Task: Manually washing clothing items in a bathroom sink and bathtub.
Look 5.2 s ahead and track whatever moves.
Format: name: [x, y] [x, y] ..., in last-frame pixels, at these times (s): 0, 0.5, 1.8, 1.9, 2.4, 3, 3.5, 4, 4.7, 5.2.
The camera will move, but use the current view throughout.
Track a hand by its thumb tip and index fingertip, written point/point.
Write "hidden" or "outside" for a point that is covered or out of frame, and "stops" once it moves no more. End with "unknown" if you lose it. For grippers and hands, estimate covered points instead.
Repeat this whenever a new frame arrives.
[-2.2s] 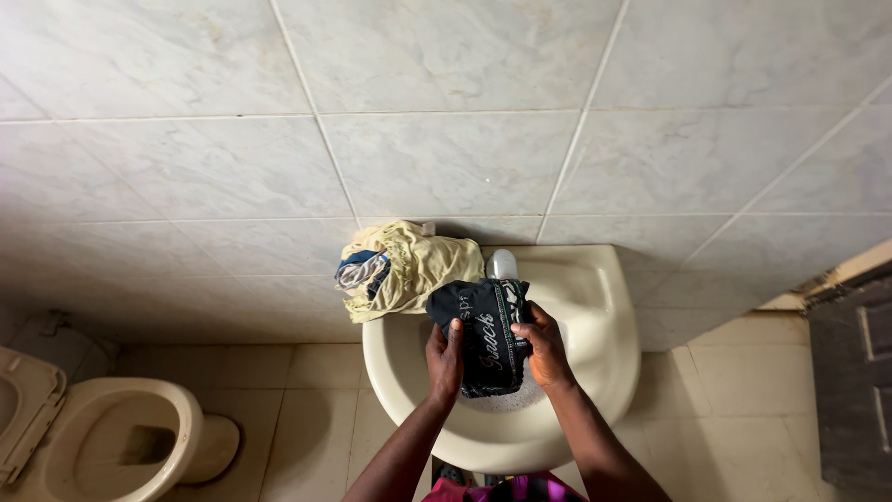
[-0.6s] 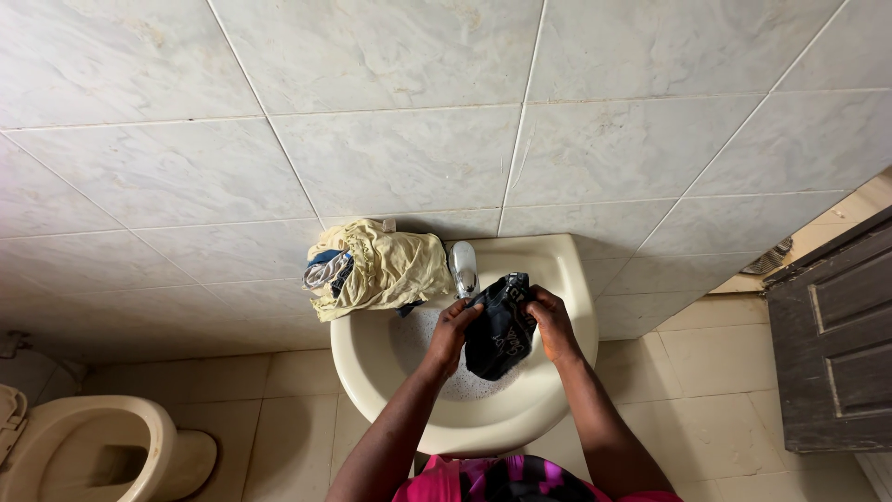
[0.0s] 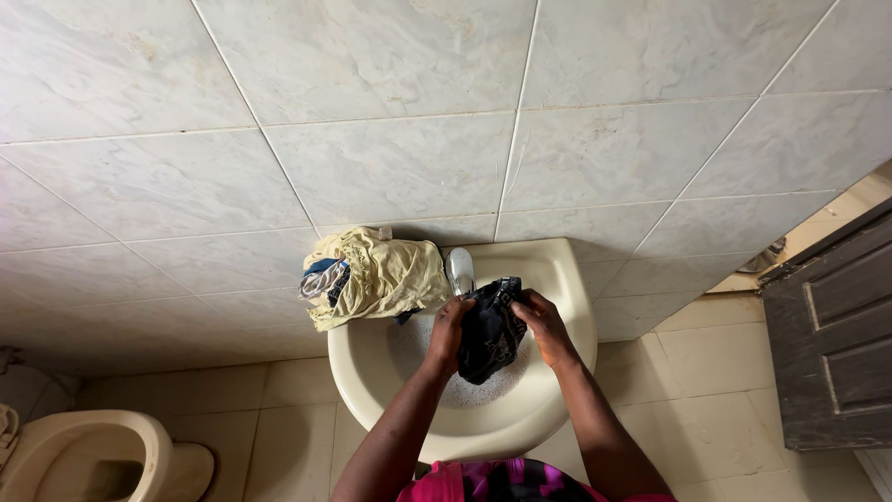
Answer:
black underwear with white lettering: [491, 332] [497, 346] [510, 366] [506, 369] [485, 394] [489, 367] [486, 367] [488, 353] [464, 348] [461, 349]
left hand: [469, 301]/[475, 307] [481, 296]/[485, 303] [463, 307]/[463, 313] [456, 300]/[456, 307] [466, 297]/[464, 295] [481, 298]/[463, 304] [473, 305]/[464, 299] [459, 305]/[469, 310] [475, 301]/[475, 300] [506, 329]/[504, 324]
right hand: [514, 306]/[512, 306] [510, 318]/[501, 302] [505, 307]/[516, 314] [504, 307]/[511, 305] [486, 304]/[481, 329] [489, 307]/[486, 301] [486, 313]/[485, 303] [504, 306]/[504, 295] [475, 322]/[465, 312] [464, 344]/[462, 324]

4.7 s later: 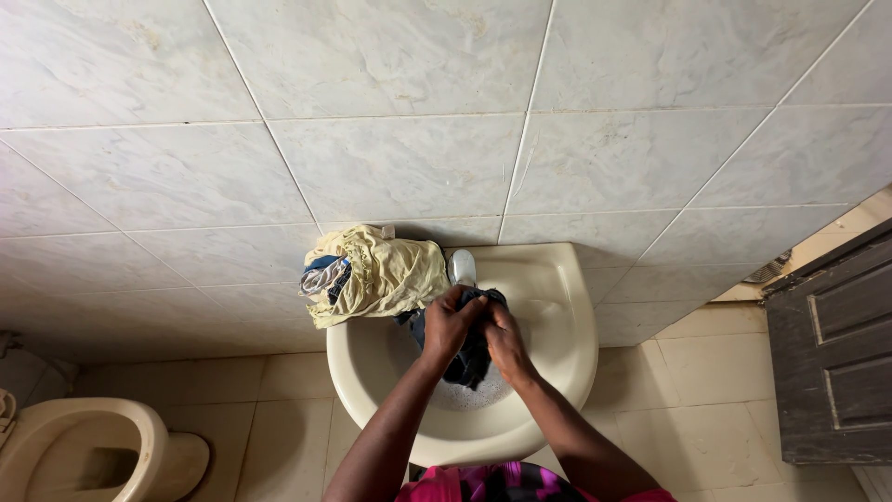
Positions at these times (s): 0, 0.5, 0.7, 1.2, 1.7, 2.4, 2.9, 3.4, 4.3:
black underwear with white lettering: [468, 346] [464, 347] [472, 341] [472, 316] [471, 334] [487, 337] [485, 336] [467, 338] [463, 324]
left hand: [481, 300]/[481, 298] [512, 329]/[510, 323] [498, 330]/[493, 294] [473, 314]/[473, 295] [494, 344]/[496, 339] [466, 288]/[455, 293] [457, 287]/[445, 297] [438, 283]/[432, 297] [439, 314]/[453, 311]
right hand: [480, 321]/[470, 311] [466, 343]/[464, 323] [468, 329]/[464, 311] [480, 308]/[469, 298] [472, 332]/[473, 321] [470, 310]/[465, 298] [463, 326]/[454, 314] [480, 338]/[463, 308] [460, 333]/[453, 297]

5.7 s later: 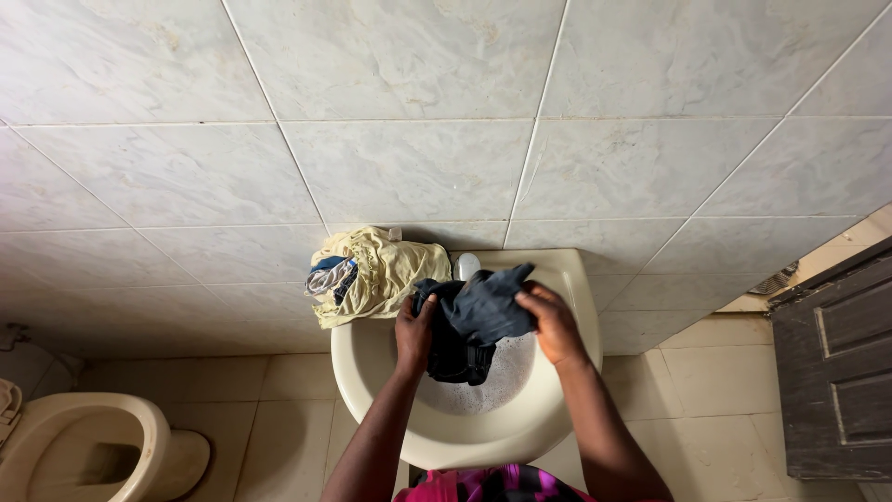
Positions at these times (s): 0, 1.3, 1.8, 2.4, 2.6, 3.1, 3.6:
black underwear with white lettering: [471, 321] [476, 317] [469, 326] [475, 345] [490, 334] [490, 332] [484, 342]
left hand: [431, 296]/[430, 296] [457, 297]/[448, 292] [458, 294]/[451, 285] [470, 310]/[458, 288] [465, 322]/[456, 294] [456, 323]/[467, 312] [458, 300]/[464, 300]
right hand: [523, 295]/[512, 292] [523, 284]/[540, 265] [467, 325]/[470, 319] [479, 311]/[481, 304] [488, 299]/[495, 293] [509, 286]/[513, 279] [495, 295]/[498, 286]

